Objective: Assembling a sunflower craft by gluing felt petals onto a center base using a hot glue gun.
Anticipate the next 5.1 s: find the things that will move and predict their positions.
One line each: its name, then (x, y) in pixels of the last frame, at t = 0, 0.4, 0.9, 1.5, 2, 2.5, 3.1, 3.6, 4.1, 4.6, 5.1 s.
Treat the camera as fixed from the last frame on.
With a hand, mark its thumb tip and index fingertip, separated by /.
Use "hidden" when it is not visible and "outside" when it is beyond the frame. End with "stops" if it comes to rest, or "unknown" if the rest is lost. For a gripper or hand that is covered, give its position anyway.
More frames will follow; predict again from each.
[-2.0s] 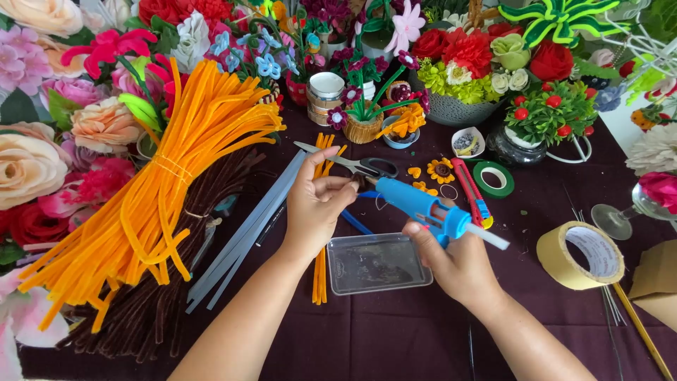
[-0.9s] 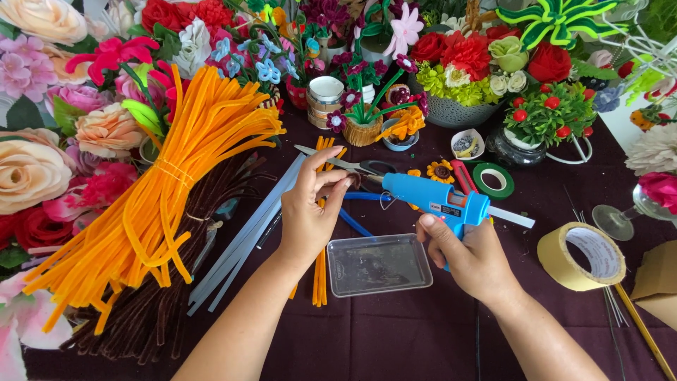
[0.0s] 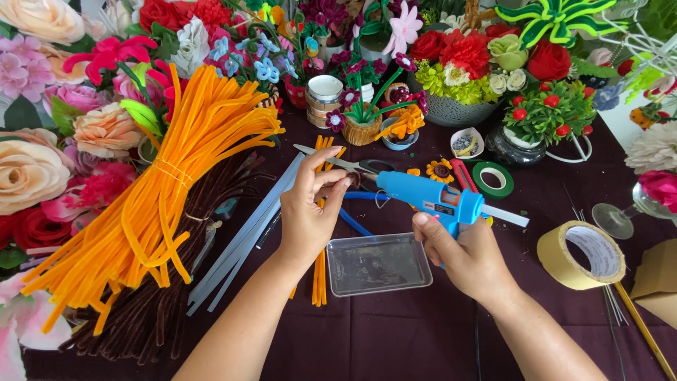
blue hot glue gun: (434, 199) (431, 201) (443, 203) (612, 218) (597, 236) stops
round brown flower center: (353, 181) (353, 181) (353, 180) (365, 182) (369, 185) (369, 188) (371, 190) (371, 195) (375, 194) (376, 195) (371, 190)
left hand: (345, 180)/(336, 149) (346, 181)/(337, 150) (343, 181)/(333, 148) (358, 184)/(335, 146) (362, 189)/(340, 151) (362, 195)/(349, 156) (367, 198)/(361, 161) (367, 201)/(362, 155) (368, 201)/(371, 179) (370, 202)/(372, 182) (367, 199)/(367, 179)
right hand: (419, 212)/(419, 248) (415, 214)/(417, 251) (427, 213)/(424, 247) (620, 212)/(586, 248) (598, 232)/(621, 292) (404, 211)/(405, 199) (379, 194)/(382, 186) (388, 181)/(378, 187) (392, 184)/(384, 185) (391, 187)/(387, 183) (408, 182)/(383, 175)

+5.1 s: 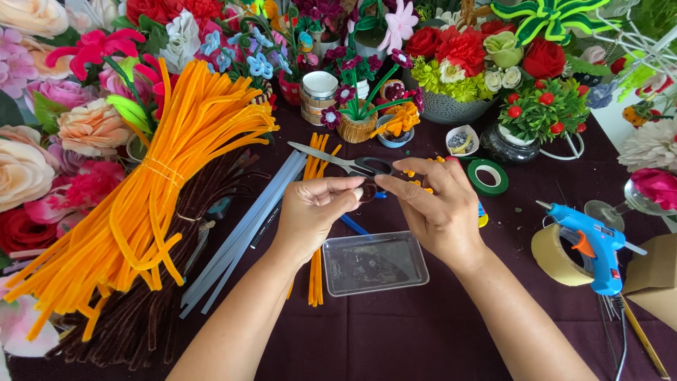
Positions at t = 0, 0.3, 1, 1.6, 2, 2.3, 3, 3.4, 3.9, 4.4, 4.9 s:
right hand: (405, 181)/(379, 174) (404, 182)/(378, 177) (376, 198)/(376, 177) stops

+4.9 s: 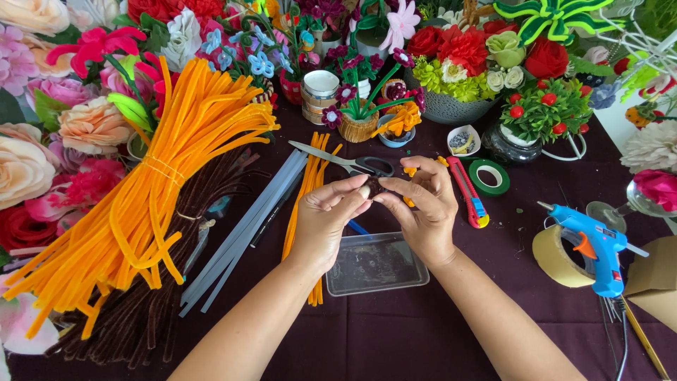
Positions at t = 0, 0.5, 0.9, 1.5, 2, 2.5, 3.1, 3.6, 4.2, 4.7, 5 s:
left hand: (368, 195)/(363, 173) (369, 197)/(364, 176) (368, 197)/(365, 176) (369, 195)/(372, 180) (372, 193)/(373, 183) stops
right hand: (377, 193)/(382, 178) (376, 195)/(402, 172) (375, 197)/(396, 179) (376, 200)/(392, 186) (378, 199)/(394, 190) (381, 199)/(396, 189) (382, 198)/(396, 190) (382, 197)/(395, 187) (380, 198)/(395, 187) (379, 198)/(394, 186) (378, 200)/(400, 186)

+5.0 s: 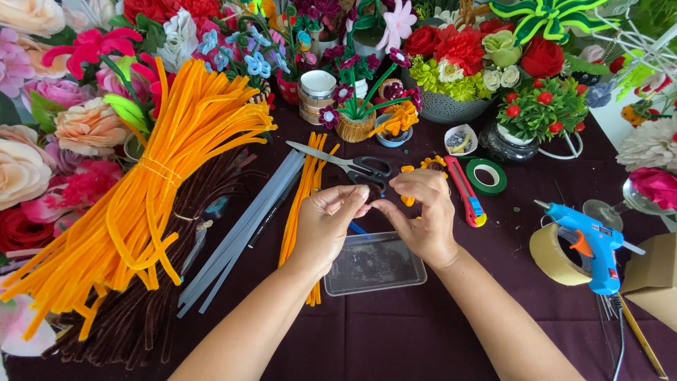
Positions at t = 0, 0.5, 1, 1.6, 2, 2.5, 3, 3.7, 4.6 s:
left hand: (368, 192)/(371, 187) (369, 193)/(372, 187) (371, 193)/(373, 187) (359, 185)/(361, 171) (367, 194)/(361, 188) (354, 176)/(365, 177) (365, 189)/(365, 181) (361, 200)/(363, 190) (363, 205)/(369, 190)
right hand: (375, 199)/(397, 185) (375, 200)/(392, 187) (376, 201)/(392, 190) (389, 188)/(393, 173) (372, 199)/(367, 197) (377, 189)/(376, 190) (375, 190)/(375, 179) (438, 172)/(438, 174) (403, 194)/(399, 188)

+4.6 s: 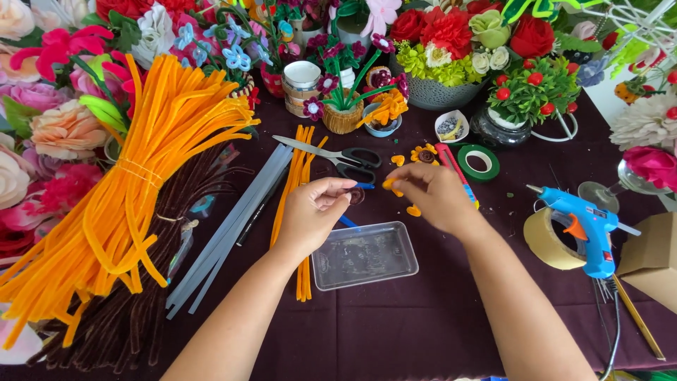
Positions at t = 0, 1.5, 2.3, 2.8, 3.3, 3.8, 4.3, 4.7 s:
round brown flower center: (354, 196) (351, 184) (342, 182) (346, 184) (356, 196) stops
orange heart-shaped petal: (389, 184) (368, 200) (368, 200) (368, 191) (367, 188) (366, 187) (370, 183) (372, 183)
left hand: (350, 198)/(355, 182) (348, 190)/(342, 161) (342, 188)/(339, 164) (344, 190)/(343, 165) (356, 198)/(357, 181) (356, 200)/(356, 181) (358, 197)/(352, 175) (363, 198)/(359, 181)
right hand: (392, 185)/(387, 179) (381, 175)/(382, 166) (381, 197)/(380, 191) (374, 198)/(375, 194) (374, 193)/(369, 193) (373, 197)/(367, 200) (379, 187)/(374, 191) (381, 186)/(375, 190)

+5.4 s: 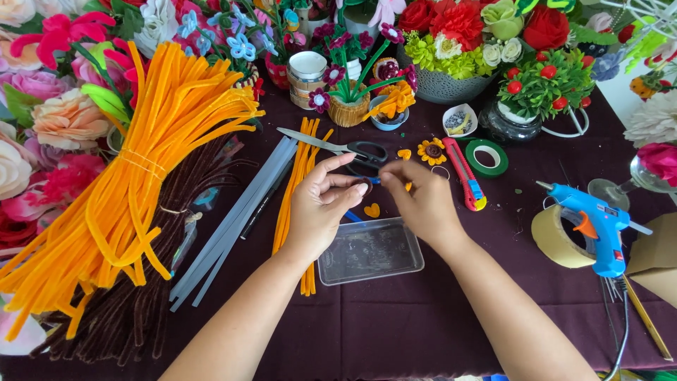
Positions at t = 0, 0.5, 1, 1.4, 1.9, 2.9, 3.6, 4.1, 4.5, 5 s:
round brown flower center: (363, 185) (366, 184) (364, 185) (365, 187) (363, 186) (365, 183) (370, 179) (367, 184) (357, 178) (353, 175)
left hand: (365, 190)/(354, 157) (364, 189)/(353, 153) (359, 187)/(348, 152) (361, 190)/(347, 154) (361, 188)/(341, 154) (361, 189)/(352, 157) (362, 182)/(356, 165) (363, 186)/(365, 179) (355, 183)/(354, 172) (351, 181)/(350, 161)
right hand: (381, 175)/(378, 170) (372, 186)/(372, 182) (369, 188)/(369, 184) (374, 185)/(371, 185) (369, 186)/(366, 183) (367, 186)/(369, 174) (376, 177)/(375, 170) (372, 182)/(368, 179) (372, 181)/(375, 179) (373, 214)/(369, 212)

